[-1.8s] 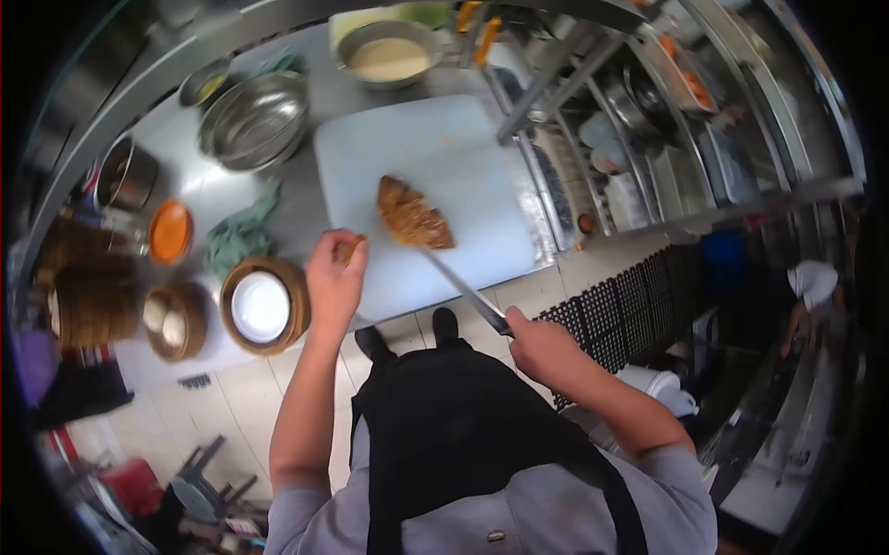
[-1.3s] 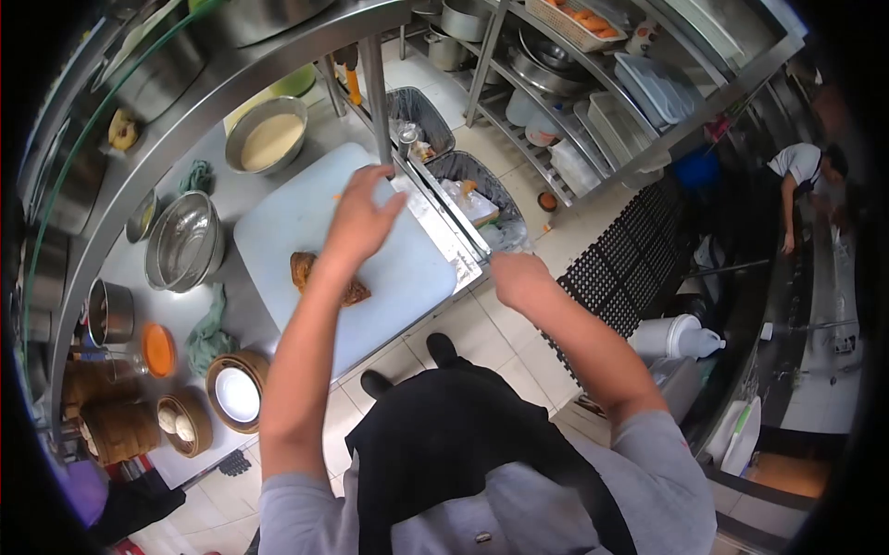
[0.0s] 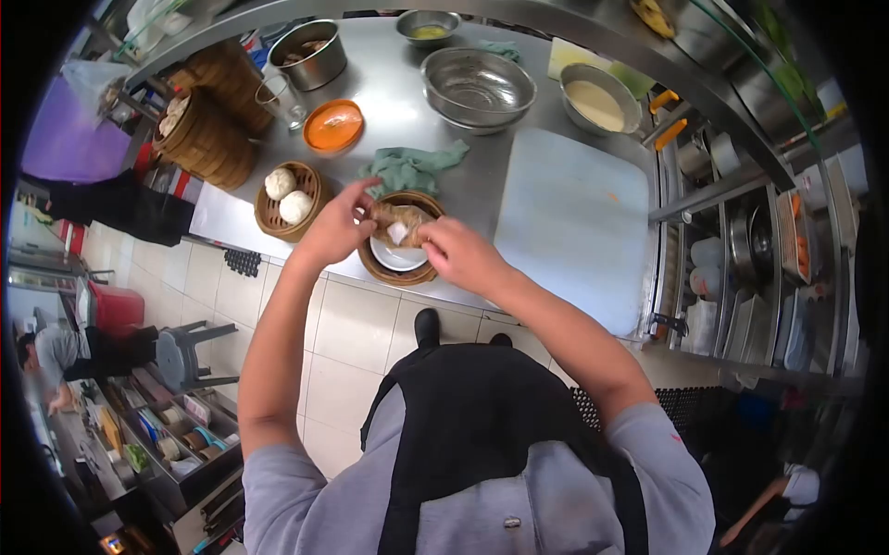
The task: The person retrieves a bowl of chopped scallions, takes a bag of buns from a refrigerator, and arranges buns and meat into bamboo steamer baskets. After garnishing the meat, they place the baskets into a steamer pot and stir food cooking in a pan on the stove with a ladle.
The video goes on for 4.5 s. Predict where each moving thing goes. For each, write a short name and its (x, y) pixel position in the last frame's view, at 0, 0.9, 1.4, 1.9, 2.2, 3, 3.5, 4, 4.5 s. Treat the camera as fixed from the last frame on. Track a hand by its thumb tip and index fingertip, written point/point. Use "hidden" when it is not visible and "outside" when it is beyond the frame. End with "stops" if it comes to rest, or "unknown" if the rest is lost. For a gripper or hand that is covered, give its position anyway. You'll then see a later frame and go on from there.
clear plastic food bag: (399, 225) (397, 234) (399, 232) (388, 228) (388, 223) (389, 208) (467, 200) (723, 260) hidden
brown marinated chicken feet: (400, 226) (402, 236) (404, 234) (399, 237) (397, 238) (399, 245) (399, 245) (407, 242) (401, 222)
green cloth: (411, 168) (411, 168) (411, 168) (411, 168) (411, 168) (411, 168) (411, 168) (411, 168) (432, 163)
left hand: (374, 225)/(383, 193) (358, 216)/(359, 214) (366, 210)/(362, 213) (349, 194)/(347, 196) (348, 181)/(344, 183) (361, 167)/(359, 161) (356, 226)/(370, 201) (380, 213)/(392, 209) (409, 165)/(404, 155)
right hand: (434, 243)/(431, 228) (435, 247)/(441, 248) (432, 246)/(439, 249) (424, 237)/(434, 240) (425, 229)/(434, 230) (408, 200)/(412, 199) (482, 186)/(479, 189) (745, 255)/(740, 253) (730, 311)/(734, 311)

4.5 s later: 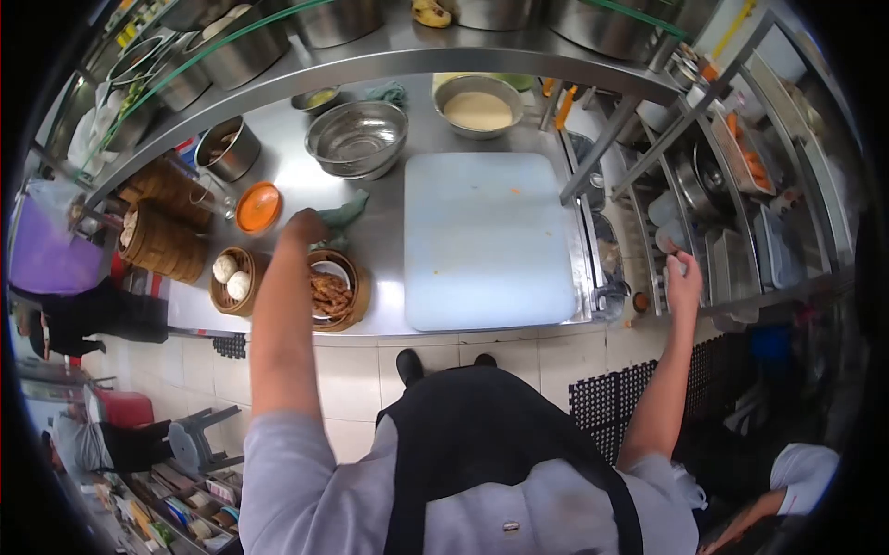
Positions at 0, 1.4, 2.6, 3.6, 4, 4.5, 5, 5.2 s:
steel bowl of chopped garlic and peppers: hidden outside (360, 235) (367, 236) stops
left hand: (320, 225)/(316, 217) (157, 37)/(156, 19) (343, 260)/(342, 250) (340, 242)/(347, 228) (357, 255)/(362, 247) (299, 250)/(301, 247) (362, 233)/(365, 222) (368, 232)/(367, 225)
right hand: (675, 257)/(681, 254) (319, 197)/(330, 179) (391, 244)/(400, 260) (394, 244)/(395, 254) stops

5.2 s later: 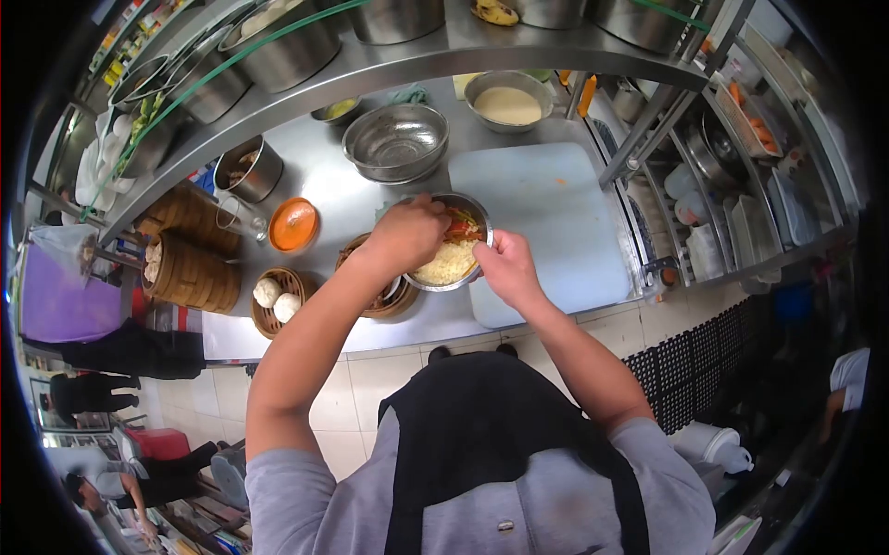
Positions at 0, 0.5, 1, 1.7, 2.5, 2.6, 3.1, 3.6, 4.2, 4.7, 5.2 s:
brown marinated chicken feet: (378, 297) (378, 297) (378, 297) (378, 297) (364, 271) (360, 268) (349, 261) (374, 269) (703, 204) (710, 136) (656, 74)
steel bowl of chopped garlic and peppers: (444, 241) (461, 237) (451, 210) hidden hidden hidden hidden hidden hidden hidden hidden
bamboo steamer basket with two buns: (281, 301) (281, 301) (281, 301) (281, 301) (314, 337) (316, 336) (321, 336) (341, 365) (694, 309) (732, 184) (689, 110)
bamboo steamer basket with white dish: (379, 279) (379, 279) (379, 279) (379, 279) (371, 272) (368, 269) (358, 264) (383, 270) (702, 210) (711, 138) (658, 76)
left hand: (440, 235)/(437, 228) (366, 256)/(368, 249) (317, 269)/(311, 269) (273, 344)/(274, 350) (284, 313)/(288, 300) (296, 308)/(301, 291) (320, 304)/(330, 285) (347, 323)/(356, 303) (702, 256)/(710, 235) (725, 155)/(723, 146) (677, 88)/(671, 82)
right hand: (475, 246)/(469, 253) (494, 242)/(485, 246) (514, 183)/(506, 183) outside (401, 256)/(405, 245) (394, 251)/(397, 240) (407, 250)/(407, 245) (560, 304)/(557, 301) unknown

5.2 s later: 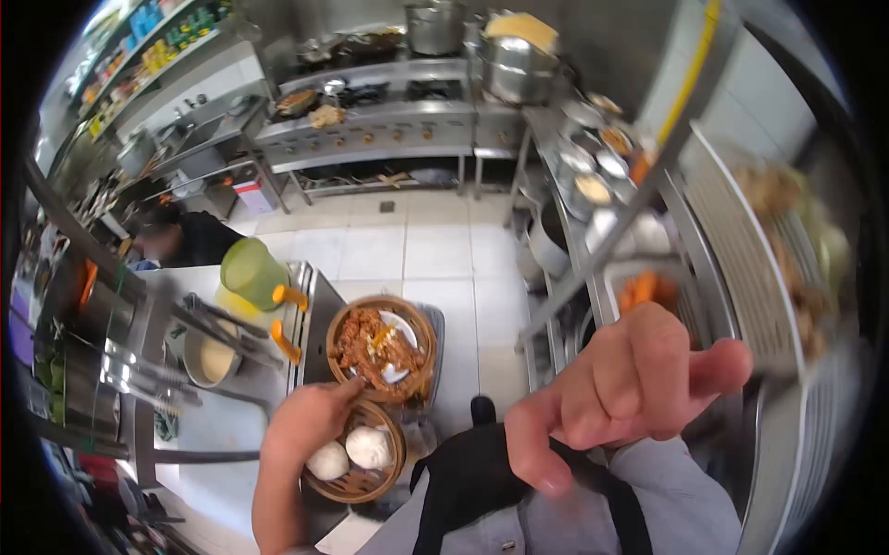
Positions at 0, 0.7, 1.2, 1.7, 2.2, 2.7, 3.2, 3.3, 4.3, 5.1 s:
brown marinated chicken feet: (375, 345) (369, 119) (407, 51) (455, 11) (527, 7) (538, 32) hidden hidden hidden hidden
bamboo steamer basket with two buns: (354, 451) (377, 147) (420, 58) (455, 12) (504, 14) (512, 40) (499, 18) hidden hidden hidden
bamboo steamer basket with white dish: (382, 348) (373, 118) (410, 51) (458, 12) (527, 7) (537, 32) hidden hidden hidden hidden
domed steel steamer lid: (522, 44) (522, 44) (519, 43) (537, 17) outside (565, 11) (526, 24) (520, 29) stops
yellow towel: (524, 29) (524, 29) (520, 32) (544, 1) outside outside (526, 11) (520, 16) stops
steel ladle with wooden handle: (335, 100) (335, 100) (335, 100) (335, 100) (335, 100) (335, 100) (335, 100) (335, 100) (335, 100) (336, 79)
left hand: (352, 407)/(358, 386) (368, 137)/(368, 132) (410, 55)/(409, 53) (451, 11)/(452, 10) (514, 15)/(520, 16) (524, 41)/(531, 43) (445, 9)/(447, 8) (416, 24)/(415, 23) (339, 131)/(339, 137) (271, 112)/(279, 113)
right hand: (746, 324)/(660, 439) (486, 9)/(485, 14) (523, 9)/(534, 11) outside outside outside outside outside/(530, 1) (366, 67)/(371, 72) (337, 69)/(336, 66)

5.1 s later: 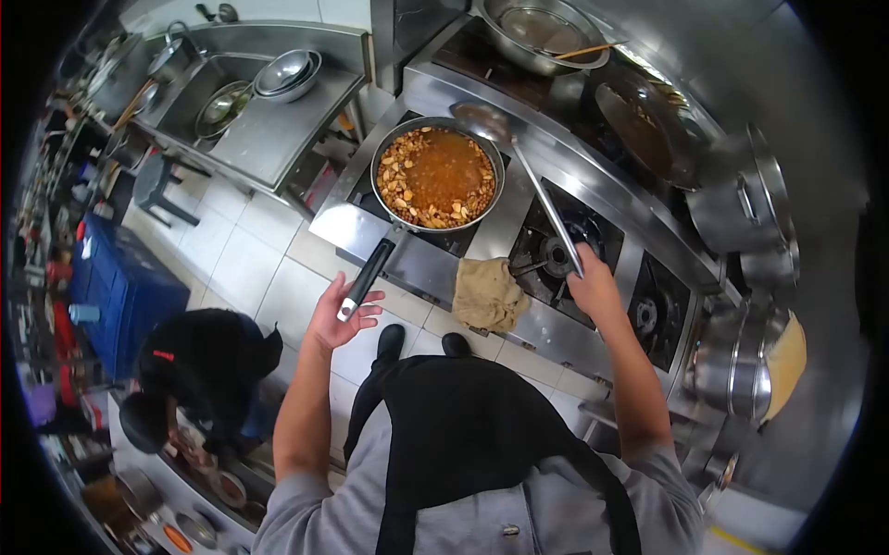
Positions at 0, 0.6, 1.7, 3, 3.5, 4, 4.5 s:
steel ladle with wooden handle: (535, 187) (455, 251) (494, 210) (456, 247) (460, 248) (450, 239) (466, 204)
black-handled frying pan of stew: (436, 176) (427, 173) (418, 168) (424, 169) (420, 169) stops
left hand: (347, 278)/(370, 285) (370, 269)/(373, 281) (371, 266)/(378, 266) (364, 257)/(384, 279) (386, 274)/(370, 285) stops
right hand: (576, 271)/(578, 252) (464, 319)/(463, 304) (504, 304)/(511, 293) (467, 327)/(463, 307) (490, 364)/(498, 352) (482, 336)/(488, 322) (492, 289)/(497, 273)

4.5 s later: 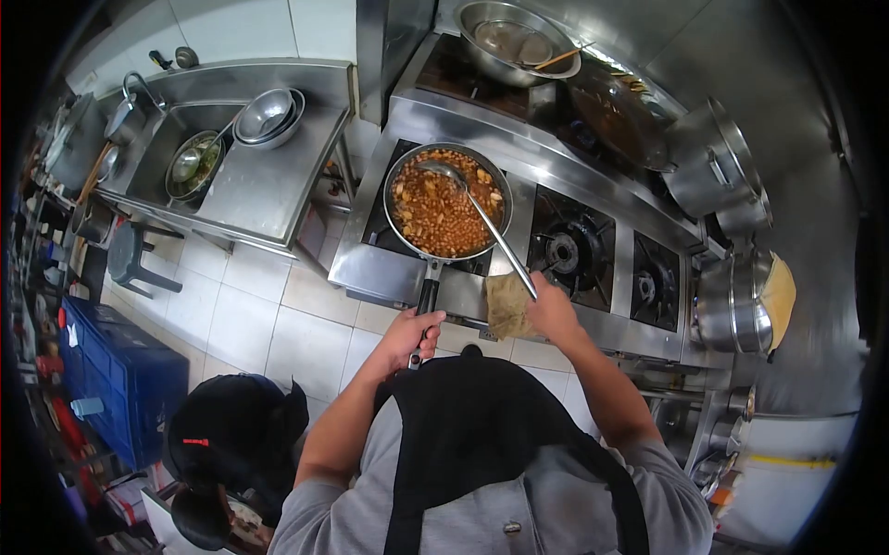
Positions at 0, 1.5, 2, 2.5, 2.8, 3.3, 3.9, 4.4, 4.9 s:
steel ladle with wooden handle: (490, 226) (514, 282) (518, 276) (523, 261) (528, 253) (558, 268) (584, 268) (570, 258) (542, 246)
round mesh strainer: (511, 42) (511, 42) (511, 42) (511, 42) (511, 42) (511, 42) (511, 42) (523, 35) (297, 138)
left hand: (443, 314)/(430, 323) (446, 311)/(438, 320) (448, 312)/(439, 321) (447, 312)/(437, 321) (448, 313)/(436, 325) (446, 313)/(435, 331) (539, 94)/(532, 113) (565, 90)/(558, 87) (329, 353)/(328, 342)
right hand: (534, 300)/(534, 285) (541, 346)/(530, 333) (546, 351)/(537, 337) (548, 345)/(544, 332) (556, 333)/(556, 322) (567, 337)/(555, 320) (592, 336)/(579, 321) (590, 324)/(581, 313) (577, 313)/(565, 298)

